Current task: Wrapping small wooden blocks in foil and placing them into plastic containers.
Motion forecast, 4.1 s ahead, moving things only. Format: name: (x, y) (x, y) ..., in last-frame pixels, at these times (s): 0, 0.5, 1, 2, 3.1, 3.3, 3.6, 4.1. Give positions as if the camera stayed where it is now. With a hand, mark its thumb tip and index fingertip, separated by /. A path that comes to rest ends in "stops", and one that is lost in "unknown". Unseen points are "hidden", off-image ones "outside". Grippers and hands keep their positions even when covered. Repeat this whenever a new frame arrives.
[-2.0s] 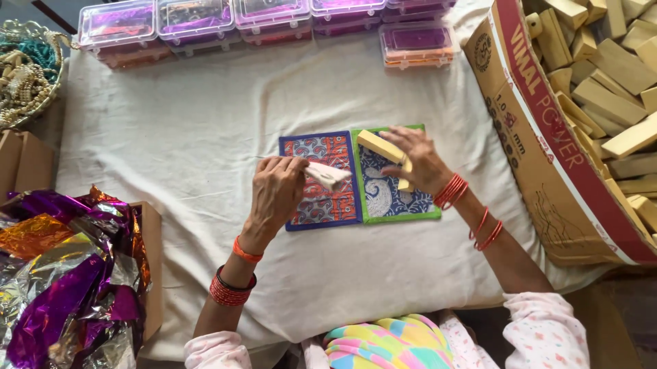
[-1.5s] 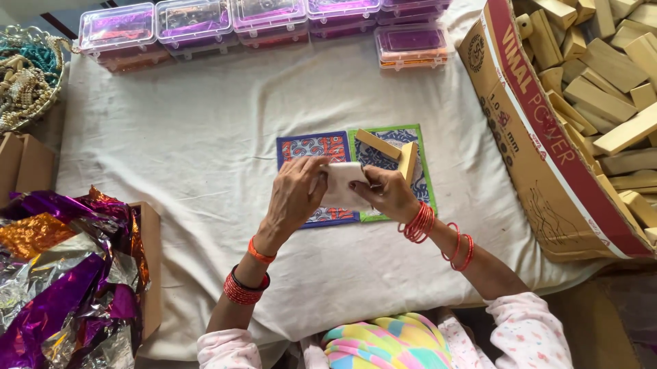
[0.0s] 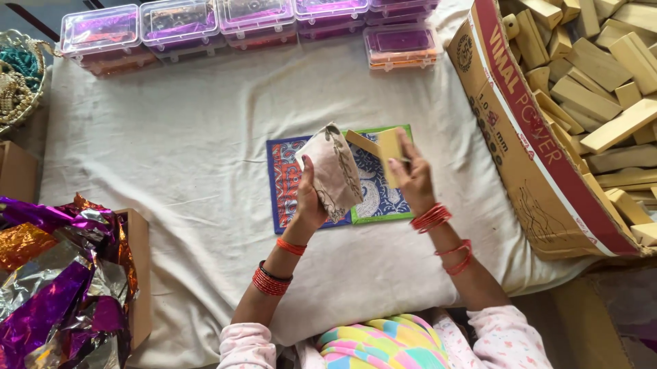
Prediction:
white patterned cloth: (333, 171) (352, 176) (370, 177) (362, 177) (344, 170) (362, 187) (337, 169) (343, 167)
small wooden block: (391, 157) (360, 130) (389, 130) (383, 156) (359, 179) (382, 146) (348, 196) (348, 184)
left hand: (307, 158)/(337, 152) (336, 173)/(362, 162) (352, 168)/(377, 158) (350, 170)/(377, 163) (330, 163)/(365, 157) (335, 168)/(368, 162) (319, 168)/(354, 164) (327, 168)/(361, 165)
right hand: (392, 162)/(402, 129) (360, 137)/(367, 106) (386, 141)/(396, 107) (378, 167)/(386, 139) (363, 189)/(370, 163) (380, 155)/(402, 120) (355, 209)/(359, 179) (364, 203)/(364, 176)

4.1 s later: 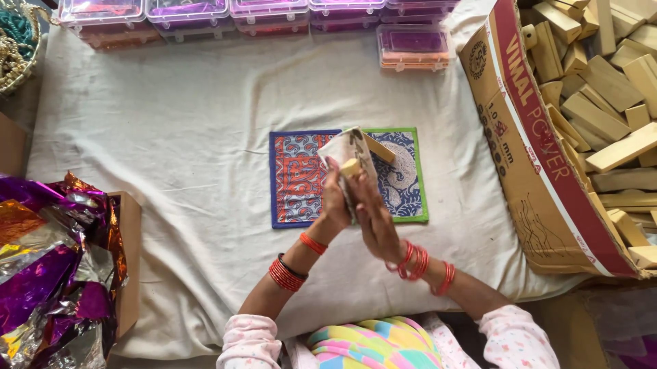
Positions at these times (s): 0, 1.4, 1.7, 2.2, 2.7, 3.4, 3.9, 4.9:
white patterned cloth: (346, 162) (368, 178) (358, 177) (351, 176) (347, 169) (366, 192) (337, 159) (337, 162)
small wooden block: (353, 180) (387, 152) (374, 157) (363, 162) (361, 172) (382, 142) (351, 186) (357, 180)
left hand: (330, 162)/(364, 162) (357, 170)/(382, 164) (347, 169)/(379, 161) (341, 170)/(372, 164) (337, 167)/(368, 162) (346, 176)/(376, 171) (321, 165)/(353, 157) (329, 168)/(354, 158)
right hand: (366, 201)/(369, 174) (388, 165)/(394, 137) (374, 181)/(383, 147) (368, 185)/(373, 155) (368, 196)/(364, 171) (384, 157)/(390, 124) (355, 212)/(359, 181) (363, 204)/(369, 173)

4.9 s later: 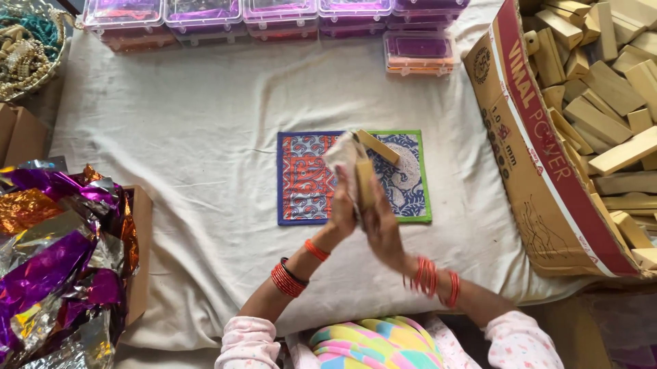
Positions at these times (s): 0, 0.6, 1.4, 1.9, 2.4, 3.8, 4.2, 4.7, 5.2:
white patterned cloth: (346, 166) (344, 167) (372, 197) (341, 167) (334, 163) (373, 206) (355, 188) (344, 179) (336, 167)
small wooden block: (365, 182) (361, 204) (397, 151) (356, 188) (352, 195) (386, 147) (373, 162) (364, 181) (346, 197)
left hand: (338, 171)/(363, 163) (329, 166)/(355, 159) (352, 184)/(378, 178) (325, 169)/(358, 163) (322, 172)/(349, 162) (355, 196)/(372, 181) (342, 186)/(364, 178) (334, 181)/(359, 170) (316, 172)/(350, 165)
right hand: (370, 206)/(377, 176) (365, 221)/(370, 195) (391, 177)/(409, 145) (360, 216)/(360, 188) (360, 220)/(362, 191) (381, 183)/(389, 153) (371, 197)/(375, 168) (367, 211)/(371, 183) (359, 221)/(360, 190)

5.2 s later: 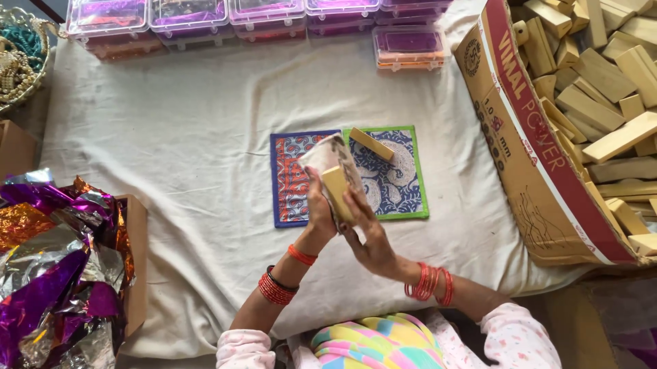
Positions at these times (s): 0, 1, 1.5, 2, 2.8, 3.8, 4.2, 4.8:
white patterned cloth: (328, 164) (337, 174) (356, 186) (366, 199) (329, 164) (331, 161) (333, 163) (326, 166)
small wooden block: (339, 194) (356, 169) (374, 156) (385, 144) (345, 201) (347, 199) (352, 190) (340, 205)
left hand: (308, 171)/(342, 162) (325, 174)/(351, 162) (342, 183)/(361, 173) (343, 185)/(366, 176) (314, 165)/(343, 157) (317, 166)/(353, 154) (322, 168)/(352, 161) (310, 163)/(342, 154)
right hand: (353, 218)/(352, 187) (364, 194)/(372, 165) (376, 182)/(390, 150) (383, 163)/(396, 133) (355, 214)/(360, 185) (355, 216)/(362, 186) (358, 207)/(367, 176) (351, 219)/(357, 189)

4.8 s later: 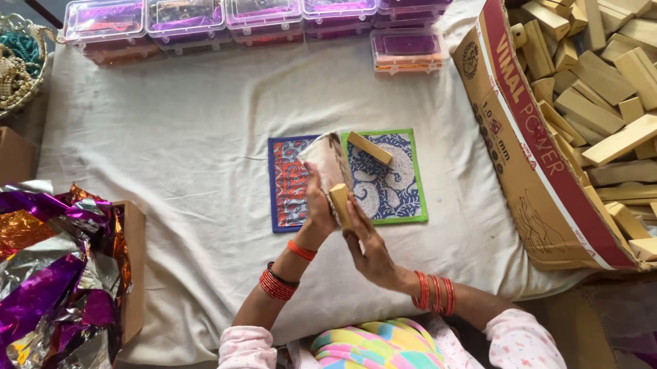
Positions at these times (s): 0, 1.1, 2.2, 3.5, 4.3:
white patterned cloth: (327, 168) (341, 173) (334, 163) (365, 184) (338, 156)
small wooden block: (341, 207) (363, 174) (356, 194) (382, 151) (357, 197)
left hand: (312, 165)/(344, 156) (329, 171)/(356, 162) (325, 171)/(351, 161) (355, 193)/(365, 178) (327, 169)/(353, 162)
right hand: (352, 221)/(358, 191) (367, 195)/(374, 164) (363, 214)/(370, 183) (377, 182)/(388, 148) (361, 218)/(367, 188)

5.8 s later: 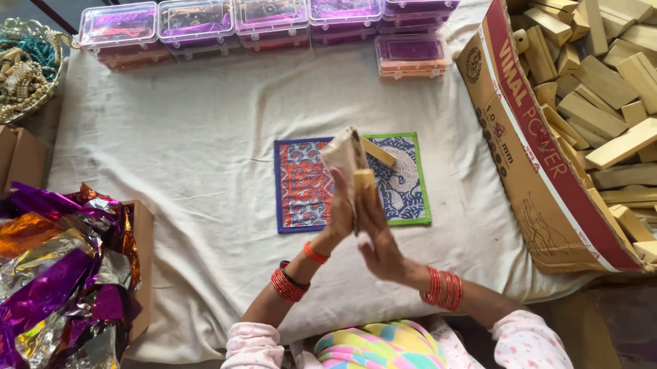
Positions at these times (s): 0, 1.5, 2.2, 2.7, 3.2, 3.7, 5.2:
white patterned cloth: (345, 162) (357, 184) (343, 171) (342, 165) (347, 178) (334, 175) (351, 157)
small wooden block: (363, 193) (376, 166) (360, 194) (357, 204) (432, 140) (435, 150) (435, 150)
small wooden block: (377, 152) (377, 152) (377, 152) (377, 152) (377, 152) (378, 136) (369, 195)
left hand: (334, 174)/(363, 164) (344, 178)/(372, 168) (332, 175)/(358, 163) (328, 165)/(359, 153) (322, 166)/(354, 157) (312, 167)/(339, 155) (341, 173)/(362, 156)
right hand: (367, 233)/(365, 191) (380, 190)/(393, 159) (366, 208)/(370, 178) (362, 221)/(361, 193) (426, 142)/(435, 115) (375, 146)/(378, 122) (381, 189)/(393, 159)

